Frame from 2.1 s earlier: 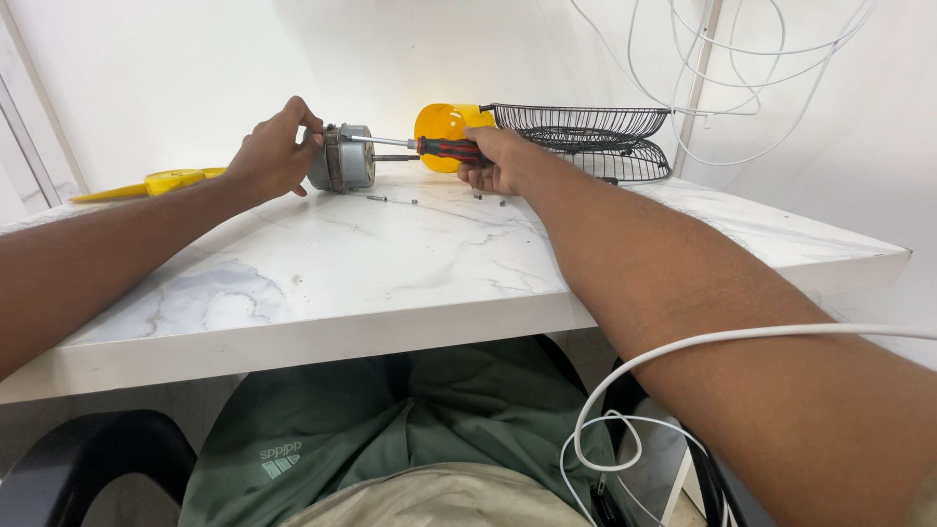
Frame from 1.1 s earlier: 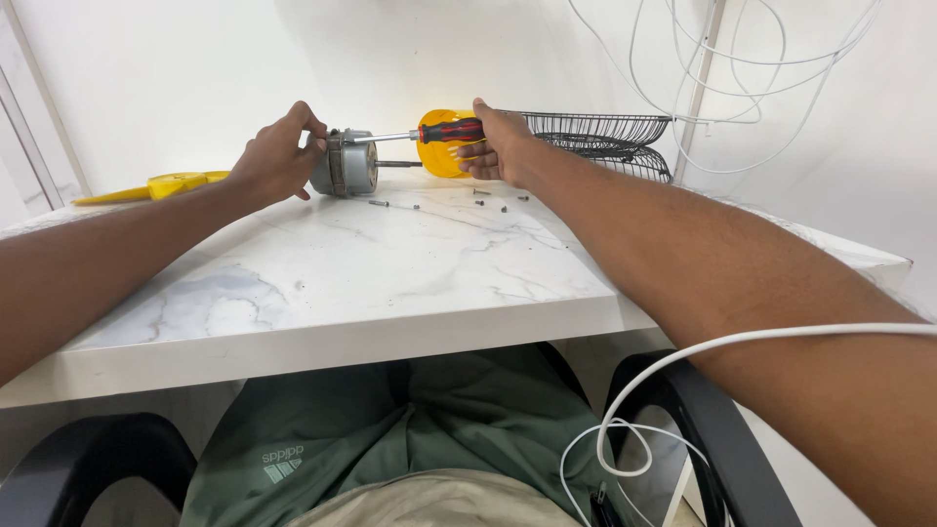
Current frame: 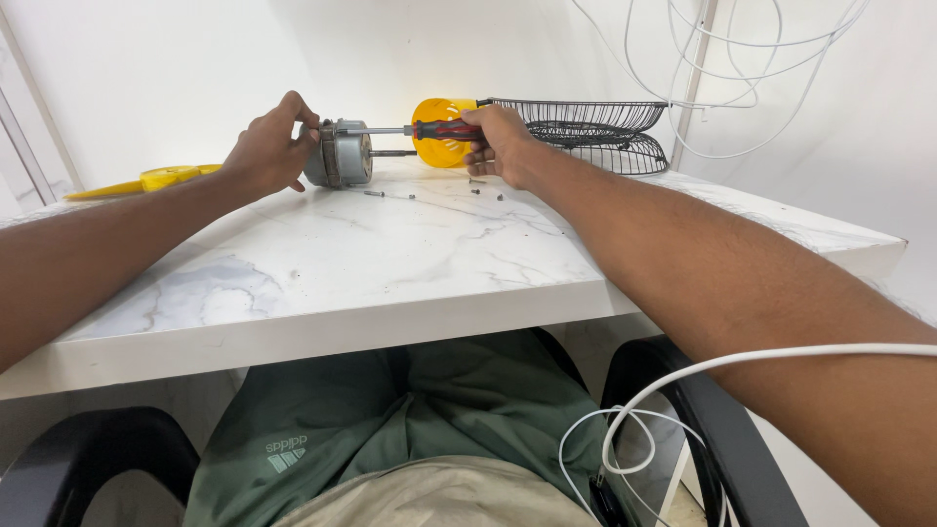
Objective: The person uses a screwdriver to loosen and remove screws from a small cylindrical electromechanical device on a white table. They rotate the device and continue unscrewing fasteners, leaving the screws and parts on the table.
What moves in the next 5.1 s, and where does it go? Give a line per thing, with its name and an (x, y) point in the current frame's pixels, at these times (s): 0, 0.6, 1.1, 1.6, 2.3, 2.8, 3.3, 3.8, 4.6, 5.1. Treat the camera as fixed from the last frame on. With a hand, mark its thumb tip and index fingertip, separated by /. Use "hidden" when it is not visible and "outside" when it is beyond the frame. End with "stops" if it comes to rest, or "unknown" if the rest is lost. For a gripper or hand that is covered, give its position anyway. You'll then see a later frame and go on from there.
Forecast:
right hand: (464, 113)/(466, 133) (441, 128)/(443, 133) (447, 169)/(458, 141) (443, 165)/(459, 137) (427, 149)/(453, 153) (424, 153)/(446, 139) (424, 163)/(448, 149) (426, 150)/(447, 143) (433, 159)/(455, 150) (438, 163)/(450, 137)

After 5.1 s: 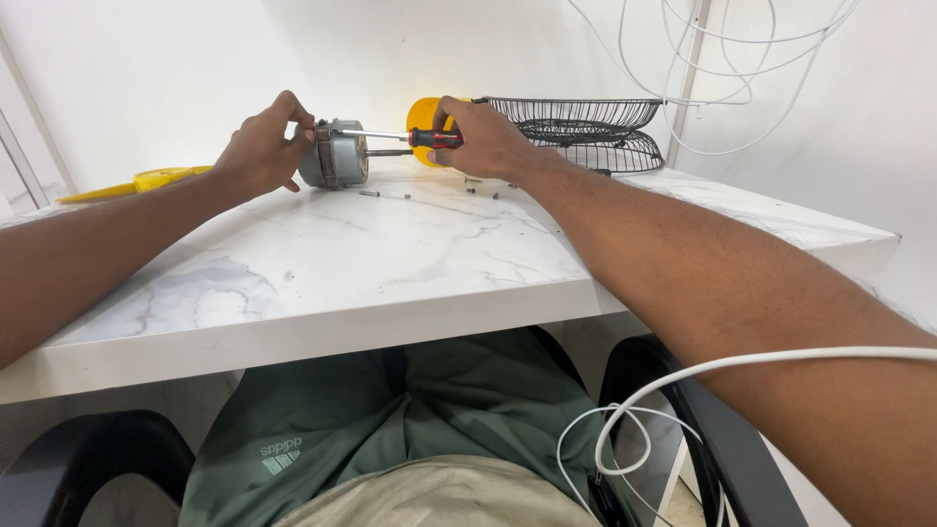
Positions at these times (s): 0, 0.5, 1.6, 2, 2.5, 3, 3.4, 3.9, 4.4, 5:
right hand: (435, 163)/(446, 136) (421, 164)/(438, 144) (443, 119)/(450, 135) (446, 140)/(448, 126) (448, 107)/(459, 136) (453, 100)/(459, 135) (456, 98)/(460, 137) (463, 115)/(460, 119) (460, 99)/(468, 141) (453, 126)/(455, 131)

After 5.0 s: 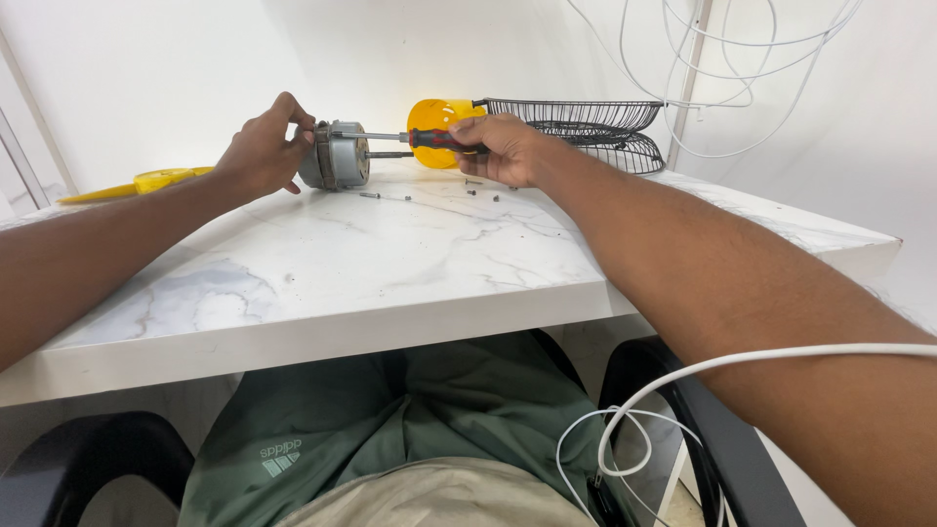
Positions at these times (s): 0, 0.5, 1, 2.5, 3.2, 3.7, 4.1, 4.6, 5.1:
red and black screwdriver: (417, 138) (418, 132) (416, 134) (451, 107) (474, 103) (462, 115) (460, 115) (444, 115) (441, 126)
gray cylindrical fan motor: (335, 157) (336, 156) (335, 155) (335, 156) (335, 154) (334, 153) (340, 153) (359, 154) (365, 153)
left hand: (309, 135)/(302, 130) (308, 134)/(301, 130) (307, 134)/(301, 128) (309, 136)/(302, 131) (349, 158)/(298, 153) (296, 151)/(284, 163) (325, 126)/(316, 151) (335, 157)/(331, 163) (335, 152)/(337, 155)
right hand: (453, 127)/(455, 132) (460, 131)/(455, 126) (457, 137)/(451, 120) (494, 95)/(488, 121) (466, 110)/(462, 126) (449, 121)/(453, 136) (435, 129)/(445, 141) (424, 133)/(433, 141) (417, 135)/(425, 148)

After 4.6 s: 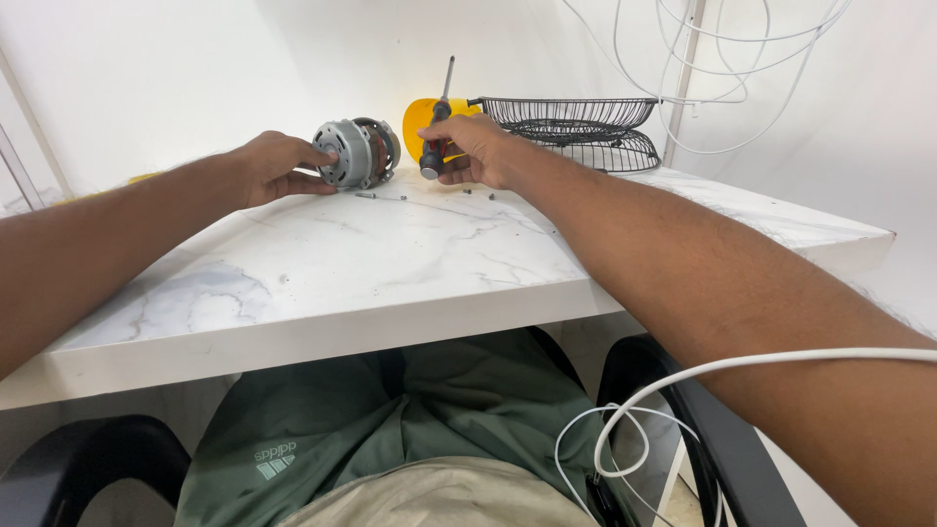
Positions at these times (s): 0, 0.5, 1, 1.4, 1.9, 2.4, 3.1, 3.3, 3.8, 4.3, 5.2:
red and black screwdriver: (441, 114) (437, 125) (416, 91) (396, 77) (347, 89) (311, 88) (309, 88) (311, 90) (316, 95) (317, 96) (278, 85)
gray cylindrical fan motor: (356, 154) (361, 153) (377, 155) (377, 155) (373, 155) (376, 155) (387, 150) (393, 150) (410, 159) stops
left hand: (331, 157)/(328, 163) (331, 152)/(333, 155) (343, 91)/(332, 111) (360, 115)/(360, 111) (309, 120)/(304, 121) (282, 119)/(276, 125) (282, 124)/(276, 128) (285, 122)/(277, 130) (287, 127)/(281, 134) (287, 125)/(281, 132) (226, 91)/(242, 101)
right hand: (421, 132)/(430, 140) (413, 134)/(422, 147) (377, 94)/(396, 119) (357, 82)/(374, 103) (363, 147)/(418, 119) (362, 168)/(405, 118) (374, 147)/(406, 152) (387, 159)/(417, 155) (395, 174)/(430, 155) (381, 162)/(427, 152) (382, 151)/(431, 146)

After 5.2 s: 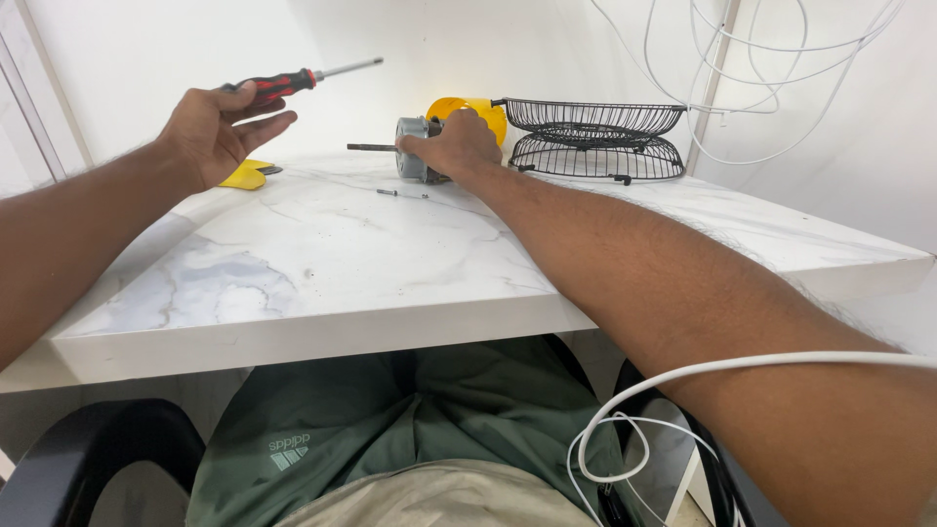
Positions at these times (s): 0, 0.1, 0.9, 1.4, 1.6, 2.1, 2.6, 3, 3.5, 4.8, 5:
red and black screwdriver: (300, 79) (299, 94) (335, 107) (334, 107) (341, 110) (346, 124) (344, 117) (346, 119) (350, 122) (353, 128) (355, 132)
gray cylindrical fan motor: (427, 151) (430, 149) (448, 148) stops
left hand: (249, 83)/(264, 93) (245, 77)/(258, 89) (311, 88)/(317, 104) (309, 95)/(276, 91) (313, 97)/(291, 99) (324, 109)/(310, 111) (315, 102)/(311, 107) (309, 105)/(316, 113) (305, 92)/(312, 126) (294, 105)/(310, 115) (295, 116)/(304, 120)
right hand: (401, 147)/(449, 143) (404, 148)/(449, 146) (417, 144)/(468, 147) (476, 121)/(463, 116) (471, 133)/(465, 119) (460, 129)/(463, 122) (461, 130)/(461, 123) (460, 130)/(462, 123) (464, 130)/(463, 124) stops

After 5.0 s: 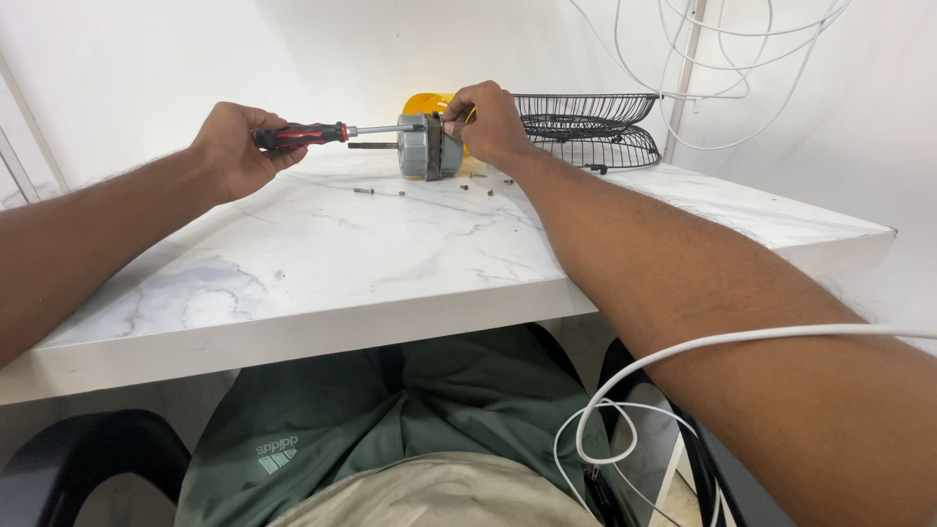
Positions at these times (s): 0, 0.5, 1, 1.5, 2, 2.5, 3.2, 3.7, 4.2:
left hand: (272, 117)/(282, 121) (278, 120)/(286, 141) (273, 102)/(287, 118) (275, 116)/(285, 125) (279, 119)/(287, 159) (274, 118)/(288, 145) (270, 103)/(282, 126) (276, 122)/(286, 147) (272, 114)/(288, 146)

